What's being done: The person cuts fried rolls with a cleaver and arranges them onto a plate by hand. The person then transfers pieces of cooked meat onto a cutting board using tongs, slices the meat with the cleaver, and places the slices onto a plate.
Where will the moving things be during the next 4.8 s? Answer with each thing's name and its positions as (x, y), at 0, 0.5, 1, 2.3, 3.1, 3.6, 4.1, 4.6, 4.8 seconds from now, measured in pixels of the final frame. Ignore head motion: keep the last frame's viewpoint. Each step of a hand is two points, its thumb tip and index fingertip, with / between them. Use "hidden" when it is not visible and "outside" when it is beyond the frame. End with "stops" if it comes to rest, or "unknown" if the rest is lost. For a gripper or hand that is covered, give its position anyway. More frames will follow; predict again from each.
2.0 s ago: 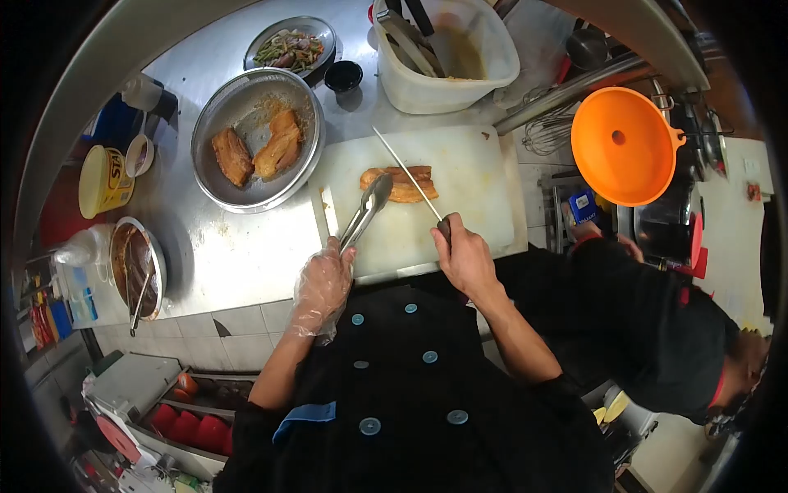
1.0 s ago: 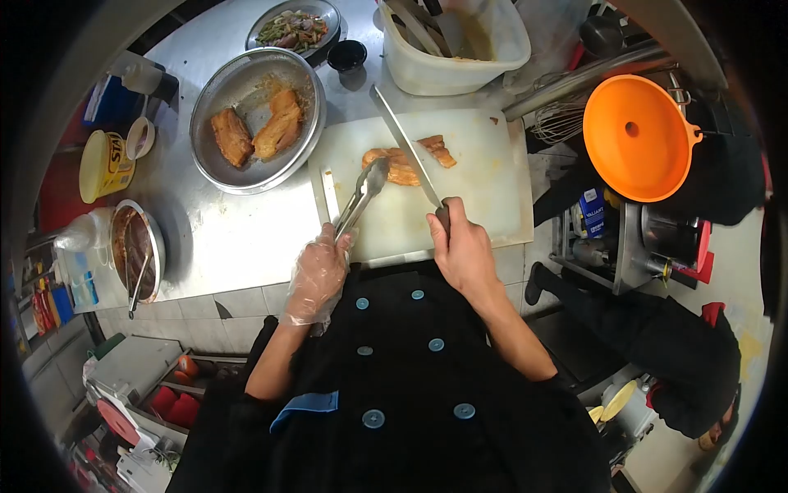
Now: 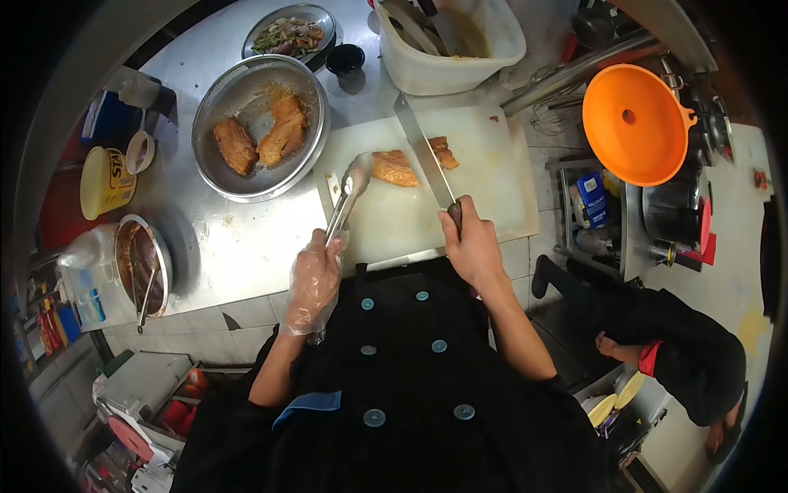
steel cleaver with dark handle: (427, 160) (410, 125) (416, 164) (415, 175) (425, 157) (406, 179) (407, 181) (404, 174) (405, 174)
metal tongs: (347, 197) (352, 206) (352, 203) (219, 165) (325, 232) (323, 207) (354, 203) (355, 206) (353, 209)
fried pork belly strip: (401, 165) (397, 167) (417, 161) (430, 145) stops
wide fried pork belly piece: (282, 131) (282, 131) (282, 131) (270, 128) (378, 171) stops
left hand: (337, 239)/(328, 244) (339, 242)/(327, 245) (338, 241)/(327, 245) (187, 198)/(177, 191) (319, 274)/(288, 269) (318, 241)/(304, 243) (339, 242)/(325, 241) (340, 245)/(330, 248) (341, 250)/(330, 252)
right hand: (440, 215)/(453, 210) (420, 222)/(442, 209) (426, 212)/(440, 214) (442, 219)/(462, 223) (456, 202)/(473, 204) (436, 233)/(449, 228) stops

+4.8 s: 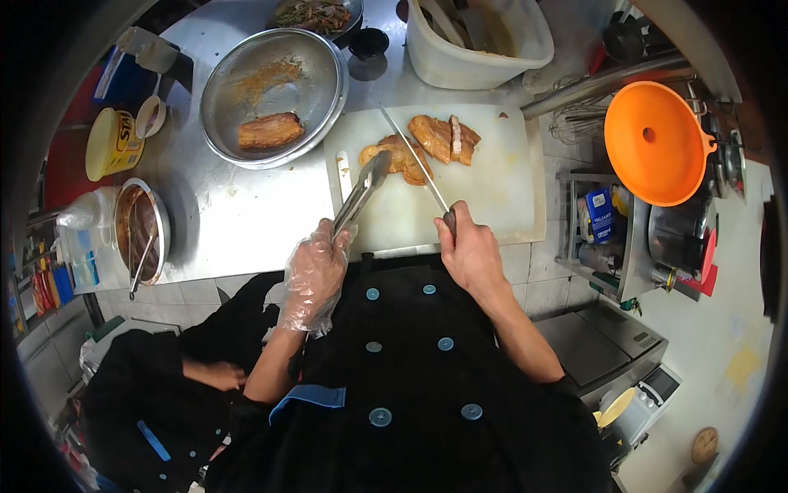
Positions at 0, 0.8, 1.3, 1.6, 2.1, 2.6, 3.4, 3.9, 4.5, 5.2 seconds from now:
steel cleaver with dark handle: (419, 164) (421, 155) (410, 157) (403, 169) (418, 192) (413, 175) (403, 200) (435, 196) (421, 173) (413, 180)
metal tongs: (361, 194) (352, 189) (350, 195) (352, 196) (353, 197) (330, 194) (319, 188) (244, 115) (225, 106) (307, 207)
wide fried pork belly piece: (398, 159) (400, 162) (394, 163) (396, 162) (393, 161) (390, 165) (402, 163) (421, 143) stops
short fried pork belly piece: (271, 132) (271, 132) (271, 132) (271, 132) (271, 132) (271, 132) (271, 132) (271, 132) (282, 95) (379, 188)
left hand: (345, 233)/(333, 234) (337, 228)/(327, 231) (330, 232)/(321, 237) (329, 235)/(320, 236) (331, 232)/(320, 233) (314, 232)/(307, 233) (298, 231)/(291, 230) (221, 144)/(202, 120) (189, 131)/(191, 109) (281, 246)/(258, 224)
right hand: (440, 224)/(455, 220) (439, 210)/(453, 207) (423, 227)/(442, 224) (411, 229)/(430, 224) (430, 245)/(444, 243) (427, 249)/(445, 248) (421, 265)/(439, 268) (452, 238)/(462, 235) (433, 223)/(440, 221) (445, 240)/(461, 235)

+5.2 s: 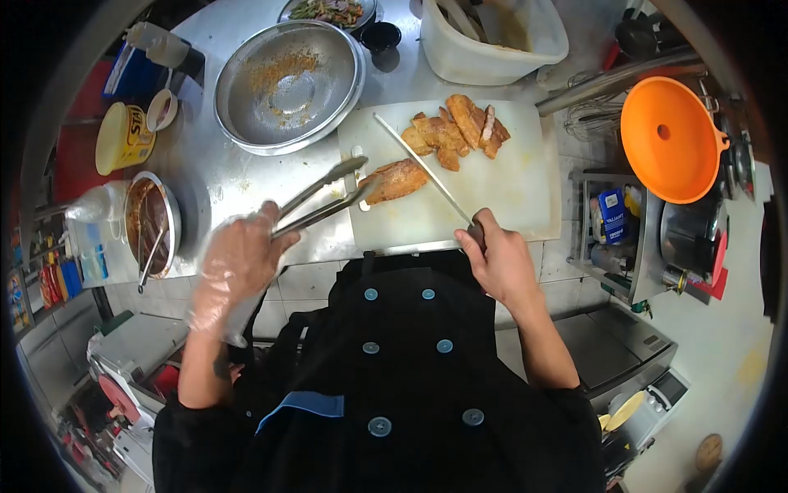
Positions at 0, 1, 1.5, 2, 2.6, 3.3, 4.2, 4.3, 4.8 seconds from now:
steel cleaver with dark handle: (428, 174) (431, 172) (465, 129) (432, 197) (402, 187) (444, 214) (548, 174) stops
metal tongs: (320, 200) (337, 238) (355, 224) (361, 216) (351, 235) (349, 238) (485, 270) stops
short fried pork belly piece: (394, 181) (385, 184) (410, 174) (414, 178) (413, 185) (425, 177) (457, 178) stops
left hand: (293, 238)/(270, 217) (324, 280)/(311, 280) (338, 266)/(328, 267) (341, 257)/(325, 252) (332, 278)/(319, 272) (356, 285)/(355, 289) (487, 311)/(466, 311) (487, 311)/(465, 311) (482, 307)/(461, 308)
right hand: (461, 235)/(477, 230) (465, 219)/(482, 220) (460, 253)/(485, 241) (455, 243)/(472, 244) (423, 238)/(440, 240) (483, 248)/(498, 243) (568, 199)/(561, 213) stops

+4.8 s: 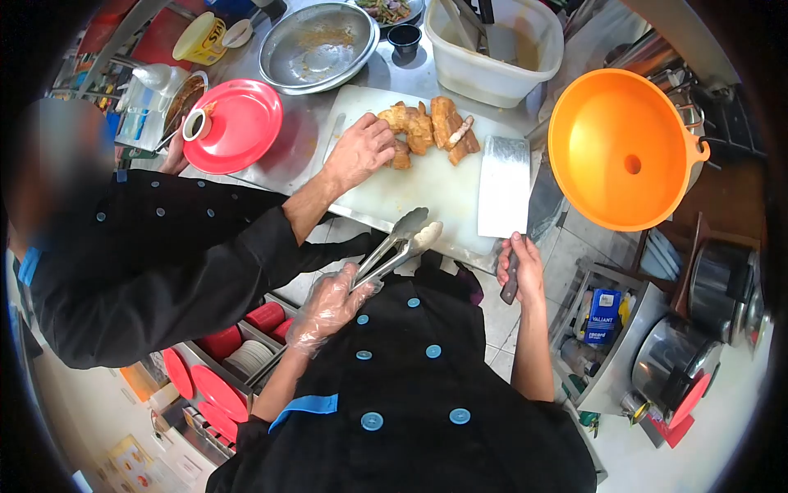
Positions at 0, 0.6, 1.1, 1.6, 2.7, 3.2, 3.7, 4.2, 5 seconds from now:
steel cleaver with dark handle: (505, 197) (501, 193) (502, 192) (494, 185) (476, 182) (383, 157) (347, 154) (359, 143) (432, 144)
metal tongs: (394, 251) (402, 235) (412, 106) (477, 43) (453, 21) stops
fried pork belly strip: (454, 129) (454, 129) (454, 129) (454, 129) (479, 148) (387, 122) (345, 126) (318, 132) (315, 161)
left hand: (371, 285)/(355, 278) (374, 267)/(363, 258) (386, 158)/(367, 154) (469, 23)/outside (456, 163)/(461, 111) (365, 147)/(339, 105) (326, 143)/(301, 114) (303, 132)/(292, 128) (410, 164)/(396, 106)
right hand: (516, 232)/(505, 244) (512, 228)/(502, 242) (513, 226)/(503, 239) (503, 217)/(501, 232) (488, 195)/(499, 180) (397, 163)/(404, 146) (356, 149)/(365, 134) (403, 147)/(412, 133) (453, 175)/(463, 159)

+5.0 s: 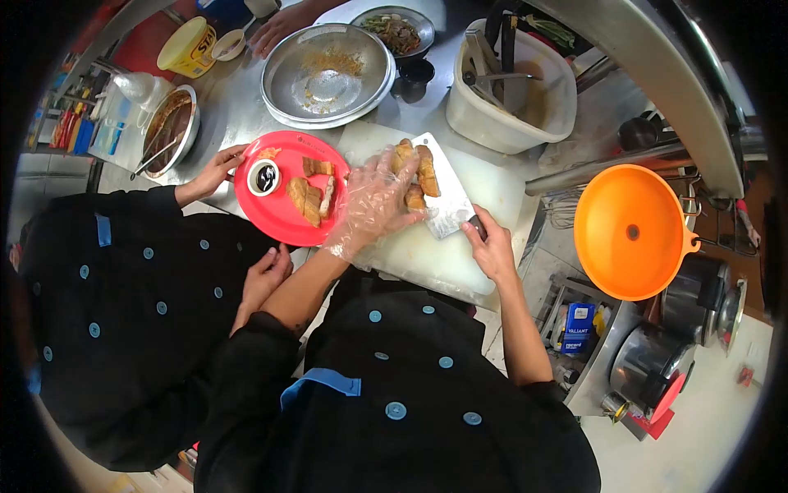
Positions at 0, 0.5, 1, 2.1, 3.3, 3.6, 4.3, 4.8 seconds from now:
steel cleaver with dark handle: (443, 191) (444, 193) (375, 200) (445, 214) (386, 176) (461, 181) stops
wide fried pork belly piece: (415, 166) (420, 156) (339, 169) (315, 177) stops
short fried pork belly piece: (412, 197) (418, 187) (342, 198) (313, 200) stops
left hand: (424, 214)/(414, 154) (428, 203)/(417, 154) (355, 212)/(329, 169) (374, 201)/(373, 174) (310, 233)/(285, 211) (320, 228)/(292, 199) (299, 227)/(276, 204) (296, 230)/(282, 219)
right hand: (464, 224)/(471, 207) (460, 223)/(465, 205) (395, 226)/(396, 205) (468, 252)/(472, 234) (427, 222)/(429, 194) (494, 229)/(483, 208) (362, 227)/(360, 215) (360, 217)/(367, 211)

